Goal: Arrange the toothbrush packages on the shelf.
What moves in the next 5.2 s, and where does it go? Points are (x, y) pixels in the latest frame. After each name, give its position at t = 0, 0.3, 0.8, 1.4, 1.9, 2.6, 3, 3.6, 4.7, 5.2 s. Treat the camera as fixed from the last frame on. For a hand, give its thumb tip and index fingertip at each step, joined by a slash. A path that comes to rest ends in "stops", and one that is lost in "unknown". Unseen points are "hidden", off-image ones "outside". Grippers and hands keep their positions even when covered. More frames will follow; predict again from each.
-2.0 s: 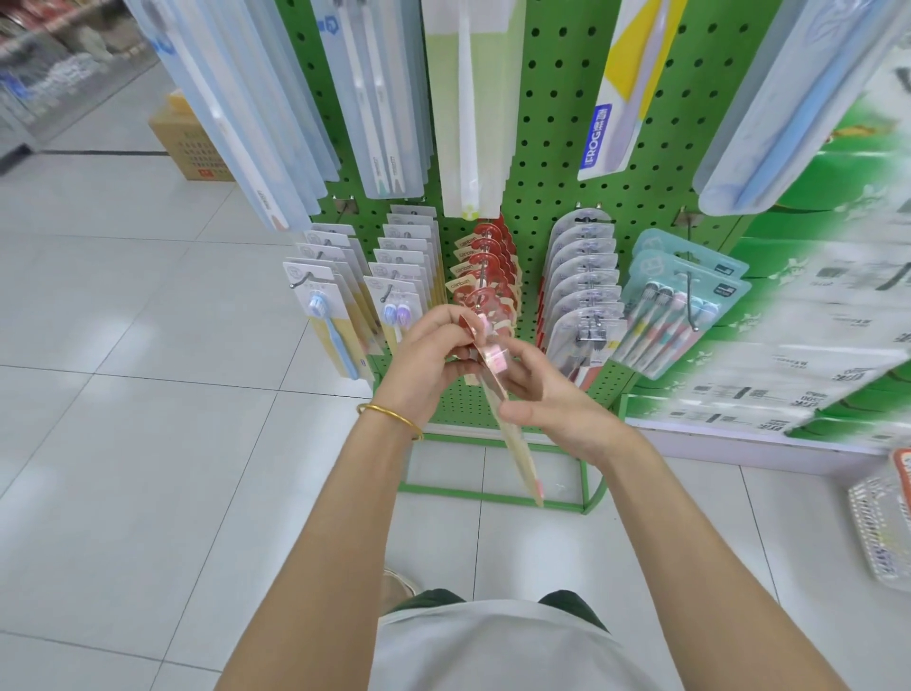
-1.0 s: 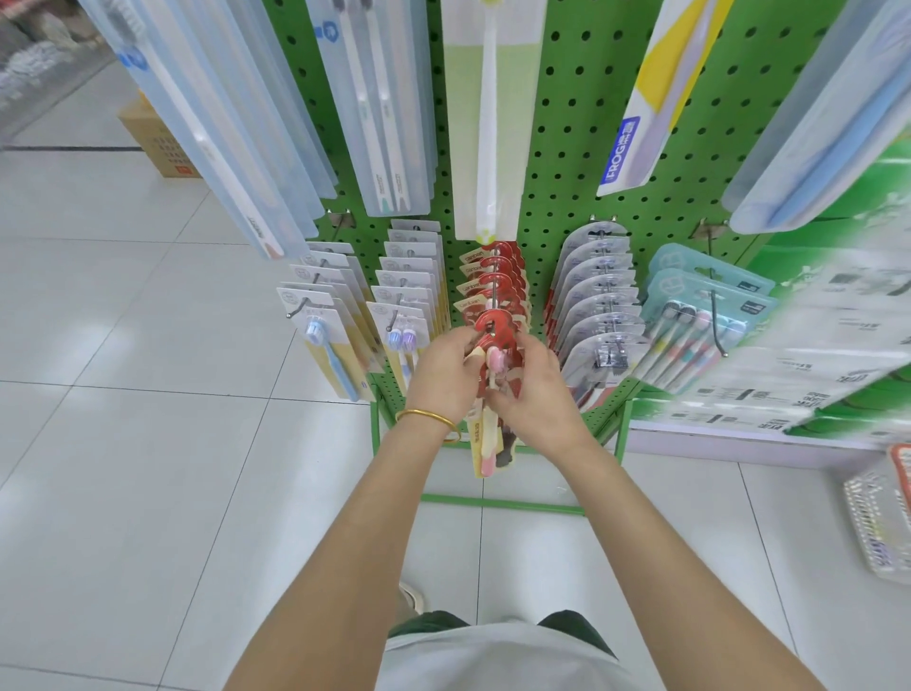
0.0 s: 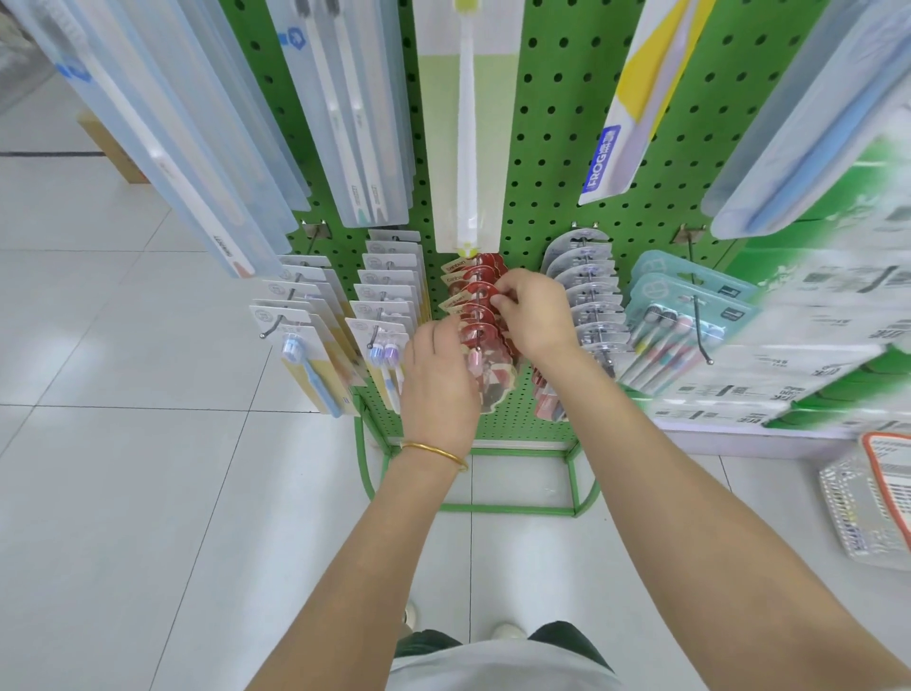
red and yellow toothbrush package: (481, 296) (487, 300) (538, 376) (585, 461) (603, 436) (580, 412) (565, 480) (520, 470) (486, 380) (488, 377)
left hand: (447, 362)/(449, 313) (451, 370)/(455, 319) (478, 369)/(487, 324) (563, 356)/(552, 354) (598, 431)/(546, 354) (564, 459)/(567, 428) (525, 371)/(529, 359) (503, 369)/(515, 357) (473, 357)/(459, 323) (470, 362)/(463, 321)
right hand: (498, 291)/(496, 294) (502, 291)/(501, 297) (552, 321)/(550, 339) (596, 347)/(580, 361) (601, 357)/(592, 378) (598, 354)/(613, 340) (562, 420)/(567, 409) (517, 439)/(522, 415) (494, 367)/(497, 366) (520, 333)/(513, 312)

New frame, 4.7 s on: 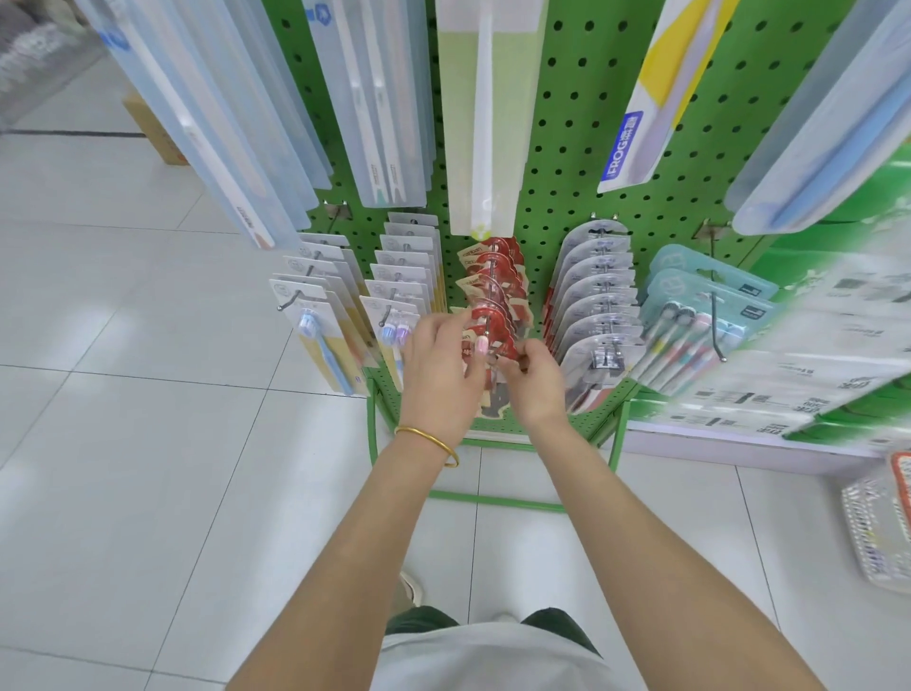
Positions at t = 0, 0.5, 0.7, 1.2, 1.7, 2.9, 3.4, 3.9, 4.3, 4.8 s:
red and yellow toothbrush package: hidden hidden hidden (501, 263) (535, 338) (595, 430) (614, 377) (586, 389) (572, 452) (563, 477)
left hand: (482, 341)/(470, 307) (478, 346)/(474, 305) (474, 348)/(472, 304) (478, 349)/(479, 305) (487, 357)/(485, 304) (579, 358)/(517, 306) (626, 476)/(574, 348) (576, 445)/(576, 399) (551, 338)/(543, 320) (507, 330)/(534, 318)
right hand: (503, 354)/(506, 353) (530, 320)/(525, 300) (524, 257)/(517, 243) (521, 251)/(519, 256) (559, 279)/(561, 302) (605, 347)/(599, 363) (644, 315)/(629, 328) (607, 332)/(634, 317) (574, 386)/(585, 355) (552, 388)/(517, 387)

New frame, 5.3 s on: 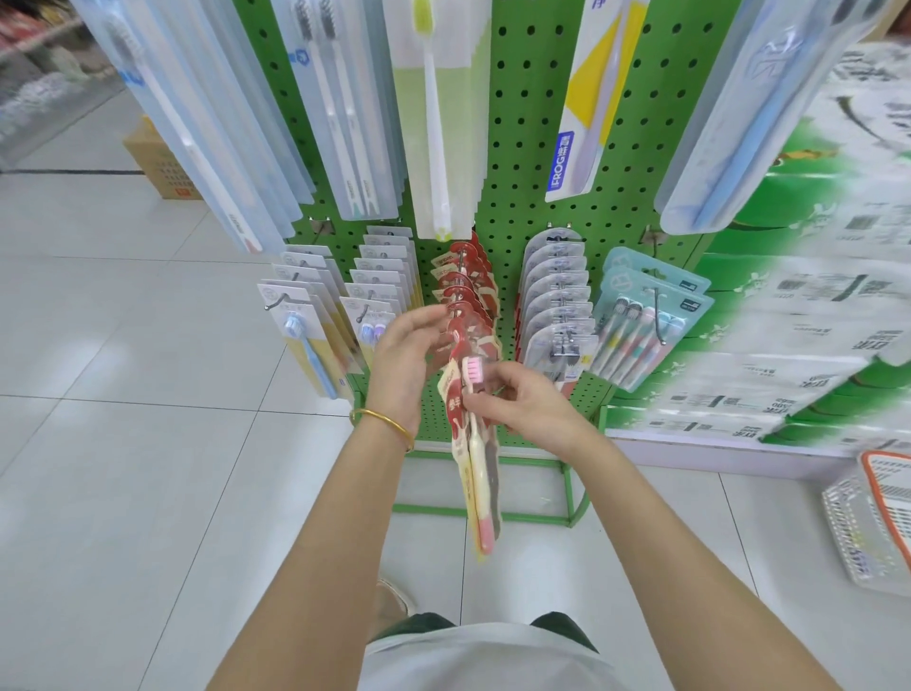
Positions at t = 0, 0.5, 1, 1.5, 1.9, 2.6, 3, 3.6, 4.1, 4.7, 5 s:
red and yellow toothbrush package: (475, 427) (463, 379) (455, 343) stops
red and yellow toothbrush package: hidden hidden hidden hidden hidden (475, 263) (490, 285) (509, 272) (530, 260) (549, 336) (558, 368)
left hand: (436, 334)/(453, 311) (429, 331)/(439, 306) (435, 329)/(447, 296) (430, 332)/(446, 297) (427, 324)/(441, 294) (427, 325)/(442, 292) (428, 330)/(444, 289) (469, 332)/(477, 291) (529, 274)/(481, 227) (520, 248)/(492, 241) (564, 328)/(500, 272)
right hand: (461, 397)/(465, 382) (455, 373)/(484, 352) (454, 337)/(482, 329) (460, 347)/(484, 317) (490, 249)/(482, 237) (478, 247)/(473, 249) (501, 248)/(498, 253) (541, 238)/(532, 238) (577, 196)/(563, 190) (586, 275)/(567, 286) (588, 309)/(571, 325)

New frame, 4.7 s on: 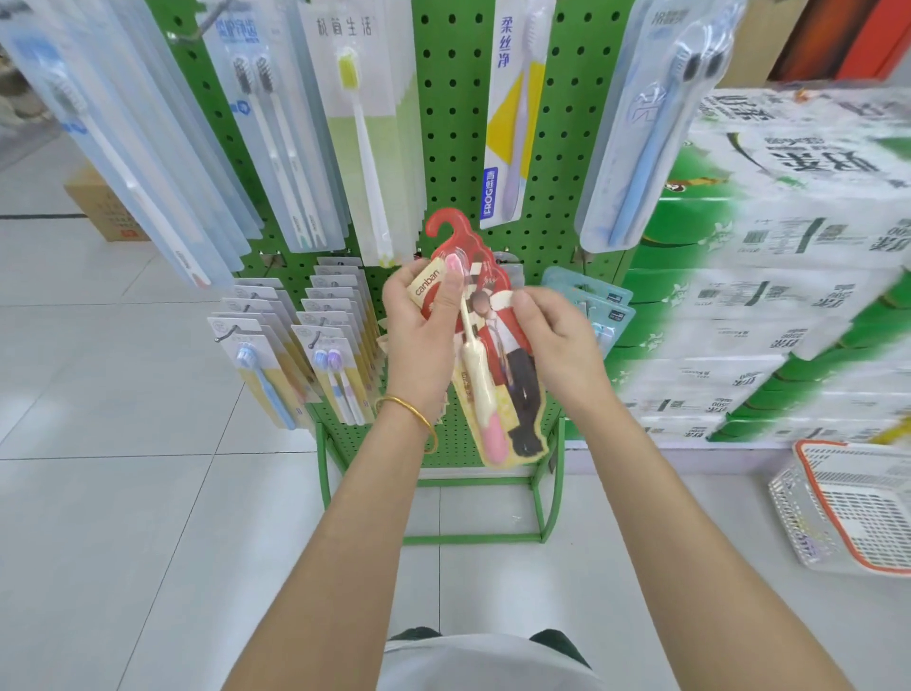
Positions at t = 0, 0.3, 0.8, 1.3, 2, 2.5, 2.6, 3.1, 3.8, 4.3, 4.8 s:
red and yellow toothbrush package: (488, 349) (498, 378) (473, 336) (468, 372) (473, 388) (417, 397) (413, 393) (409, 381) (410, 363) stops
red and yellow toothbrush package: hidden hidden hidden hidden hidden hidden hidden hidden hidden (433, 287) (454, 316)
left hand: (453, 270)/(429, 266) (500, 340)/(439, 294) (535, 415)/(480, 321) (470, 386)/(462, 360) (469, 385)/(489, 403) (395, 353)/(393, 351) (403, 357)/(400, 357) (391, 367)/(399, 364) (386, 350)/(391, 333) (395, 360)/(391, 319) (411, 359)/(408, 321)
right hand: (515, 292)/(500, 303) (520, 323)/(505, 337) (521, 307)/(486, 321) (523, 322)/(516, 322) (493, 325)/(457, 328) (383, 414)/(436, 349) (385, 411)/(435, 354) (435, 383)/(447, 330) (433, 261)/(433, 265) (444, 265)/(437, 268) (473, 268)/(468, 276)

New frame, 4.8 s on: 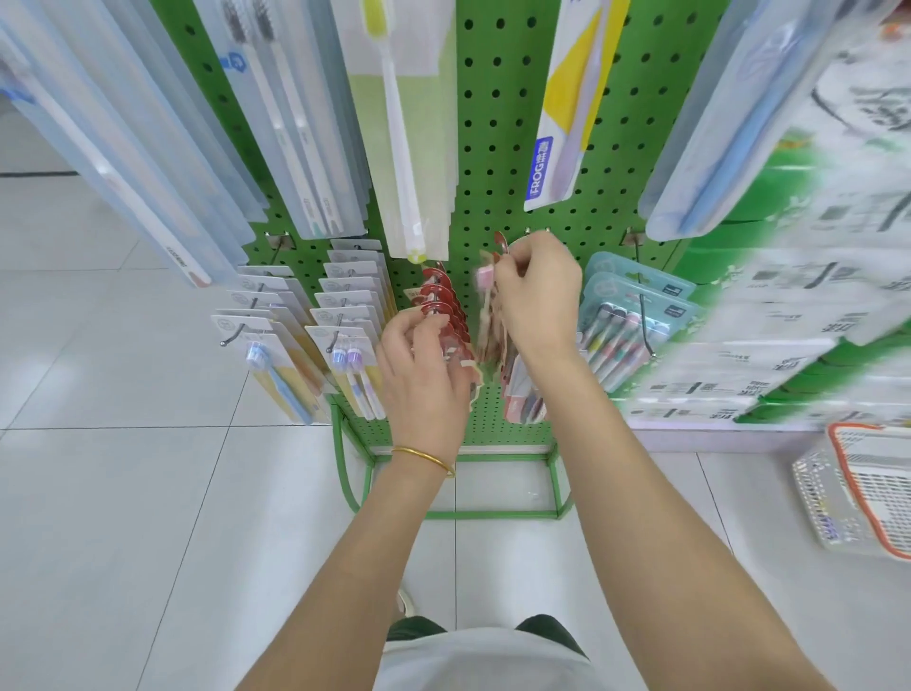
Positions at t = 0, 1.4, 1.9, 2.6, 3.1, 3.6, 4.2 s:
red and yellow toothbrush package: (492, 313) (550, 375) (546, 347) (532, 377) (513, 413) (470, 444) (435, 387)
left hand: (443, 363)/(439, 320) (573, 415)/(512, 334) (553, 454)/(513, 338) (529, 406)/(525, 390) (507, 379)/(523, 365) (428, 414)/(432, 391) (399, 382)/(400, 356)
right hand: (515, 258)/(510, 267) (577, 317)/(574, 332) (573, 297)/(563, 313) (555, 338)/(561, 326) (544, 356)/(509, 349) (430, 421)/(469, 371) (396, 386)/(463, 356)

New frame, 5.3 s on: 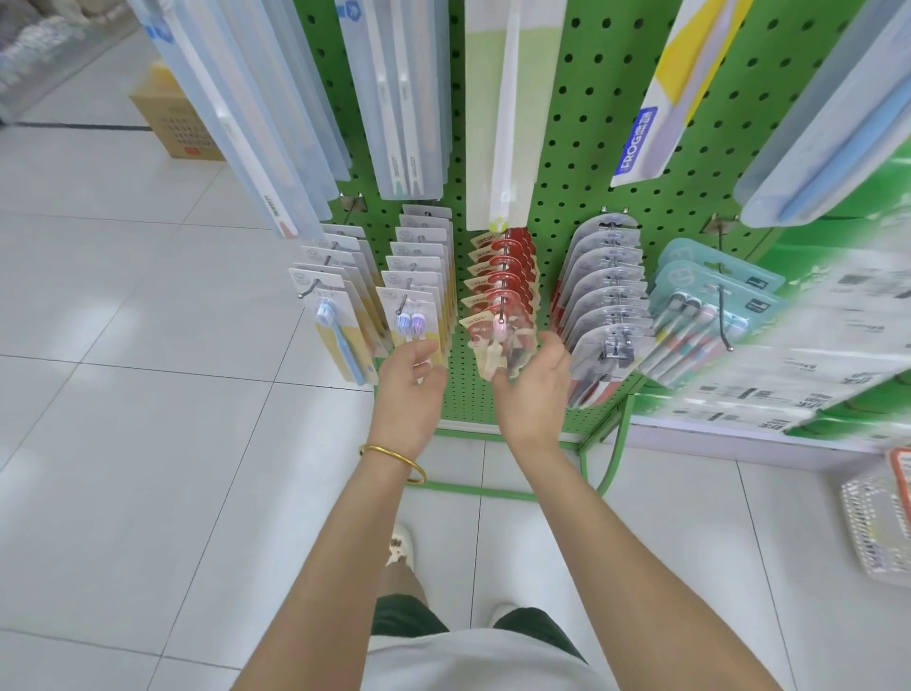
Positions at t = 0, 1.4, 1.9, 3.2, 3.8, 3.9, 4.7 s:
white and yellow twin toothbrush pack: (413, 332) (412, 375) (396, 400) (435, 360) (415, 370) (418, 375) (423, 373)
left hand: (436, 363)/(438, 340) (354, 345)/(359, 335) (365, 318)/(385, 341) (399, 404)/(418, 377) (387, 348)/(403, 350) (391, 351)/(408, 354) (339, 330)/(355, 311)
right hand: (503, 370)/(543, 335) (421, 302)/(411, 303) (419, 316)/(408, 332) (458, 324)/(471, 323) (393, 318)/(419, 318) (387, 323)/(400, 307) (367, 346)/(422, 344)

